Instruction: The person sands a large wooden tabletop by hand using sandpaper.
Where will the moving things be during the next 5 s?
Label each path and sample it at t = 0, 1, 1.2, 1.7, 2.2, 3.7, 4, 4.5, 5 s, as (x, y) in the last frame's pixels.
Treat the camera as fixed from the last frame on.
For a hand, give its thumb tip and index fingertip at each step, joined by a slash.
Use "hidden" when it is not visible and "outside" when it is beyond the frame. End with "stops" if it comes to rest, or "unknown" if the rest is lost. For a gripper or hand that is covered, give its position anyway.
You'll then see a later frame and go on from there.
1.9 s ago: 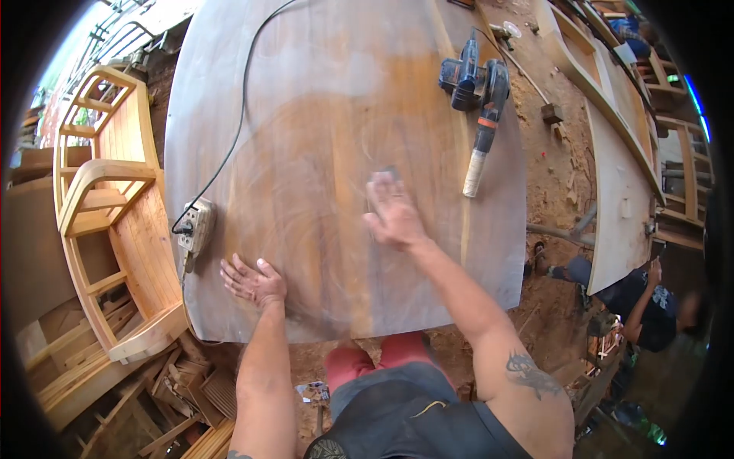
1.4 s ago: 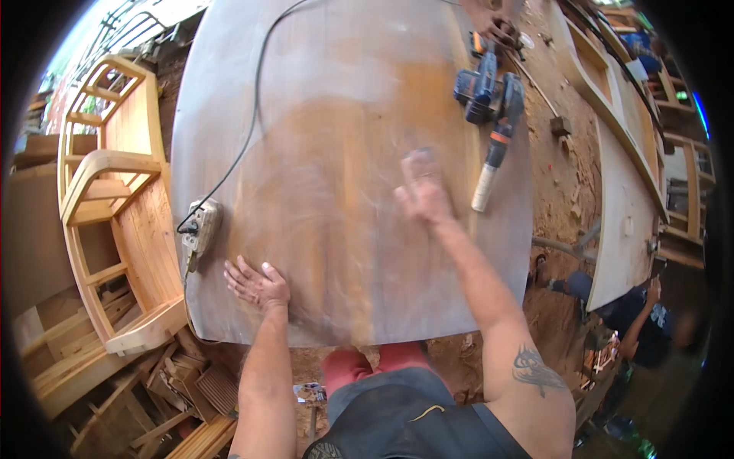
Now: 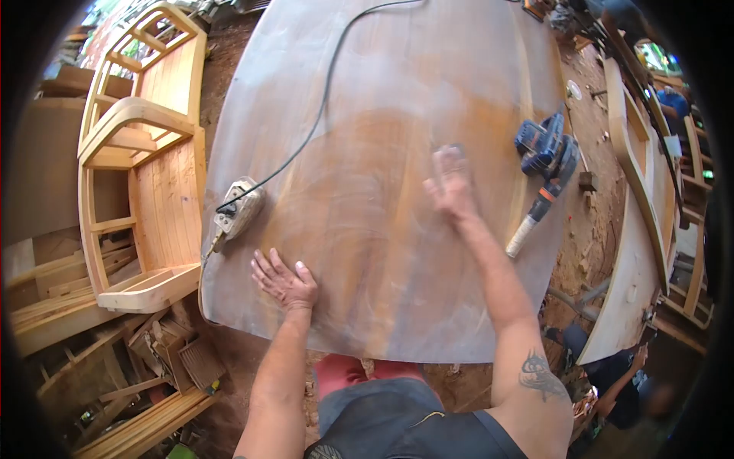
small grey sandpaper piece: (450, 156) (368, 142) (311, 147) (304, 179) (302, 187) (350, 251) (378, 116) (392, 120) (409, 119)
right hand: (425, 184)/(440, 151) (346, 173)/(356, 139) (292, 178)/(300, 144) (290, 214)/(290, 176) (294, 223)/(286, 187) (345, 286)/(329, 253) (351, 154)/(357, 124) (366, 157)/(375, 124) (378, 144)/(392, 116)

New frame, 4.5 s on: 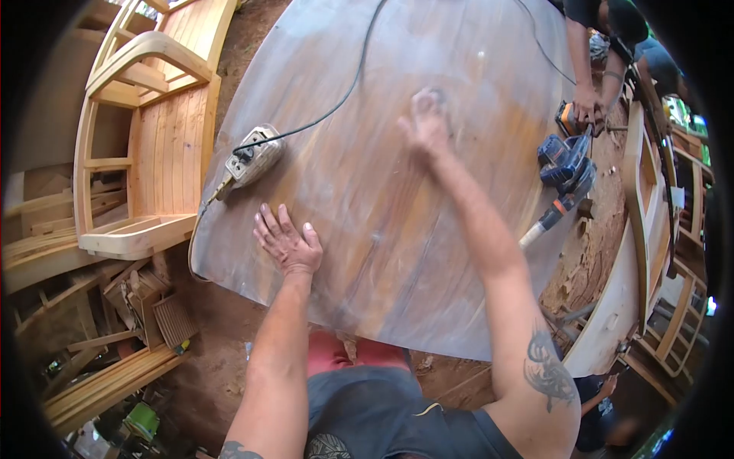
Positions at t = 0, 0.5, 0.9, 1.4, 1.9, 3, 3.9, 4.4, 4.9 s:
small grey sandpaper piece: (431, 101) (447, 105) (455, 129) (410, 135) (355, 100) (316, 170) (311, 164) (313, 171) (312, 180)
right hand: (398, 131)/(413, 101) (412, 121)/(431, 98) (432, 148)/(445, 120) (384, 163)/(399, 128) (340, 128)/(336, 99) (307, 206)/(299, 173) (301, 202)/(300, 169) (307, 210)/(298, 174) (306, 222)/(296, 187)

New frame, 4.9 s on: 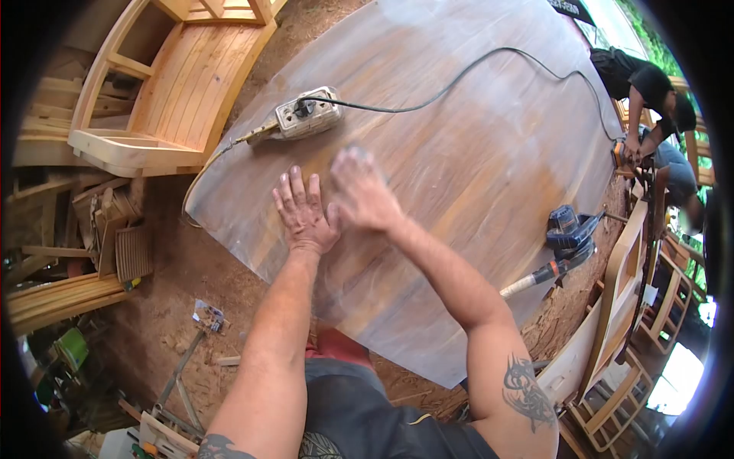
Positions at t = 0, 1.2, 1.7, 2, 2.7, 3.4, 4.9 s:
small grey sandpaper piece: (357, 162) (437, 110) (411, 130) (328, 210) (361, 163) (272, 266) (355, 258)
left hand: (332, 205)/(314, 173) (332, 204)/(313, 173) (241, 203)/(225, 176) stops
right hand: (333, 201)/(338, 162) (401, 134)/(402, 119) (371, 144)/(390, 117) (313, 242)/(317, 205) (316, 179)/(350, 153) (256, 289)/(265, 256) (323, 268)/(350, 245)

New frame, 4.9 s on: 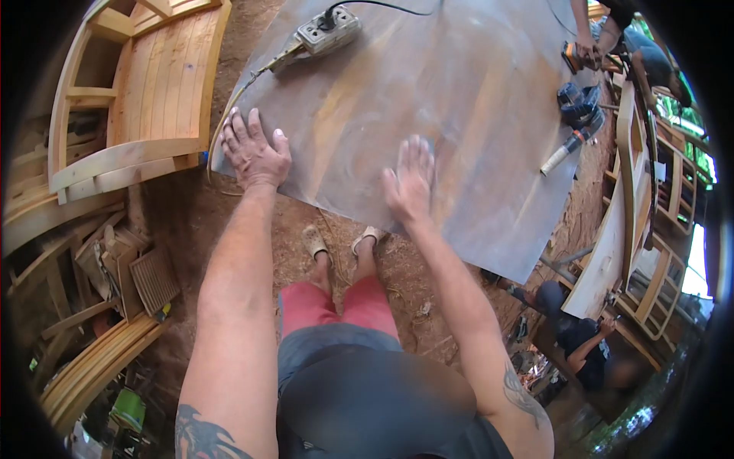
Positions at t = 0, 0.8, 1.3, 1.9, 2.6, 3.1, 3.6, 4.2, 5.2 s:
small grey sandpaper piece: (417, 151) (431, 204) (456, 205) (466, 114) (400, 200) (388, 185) (373, 175) (342, 194) (312, 184)
right hand: (387, 173)/(408, 141) (405, 229)/(420, 197) (424, 223)/(445, 195) (432, 133)/(450, 108) (370, 231)/(387, 194) (359, 216)/(376, 179) (344, 206)/(359, 168) (319, 233)/(328, 192) (295, 226)/(300, 184)

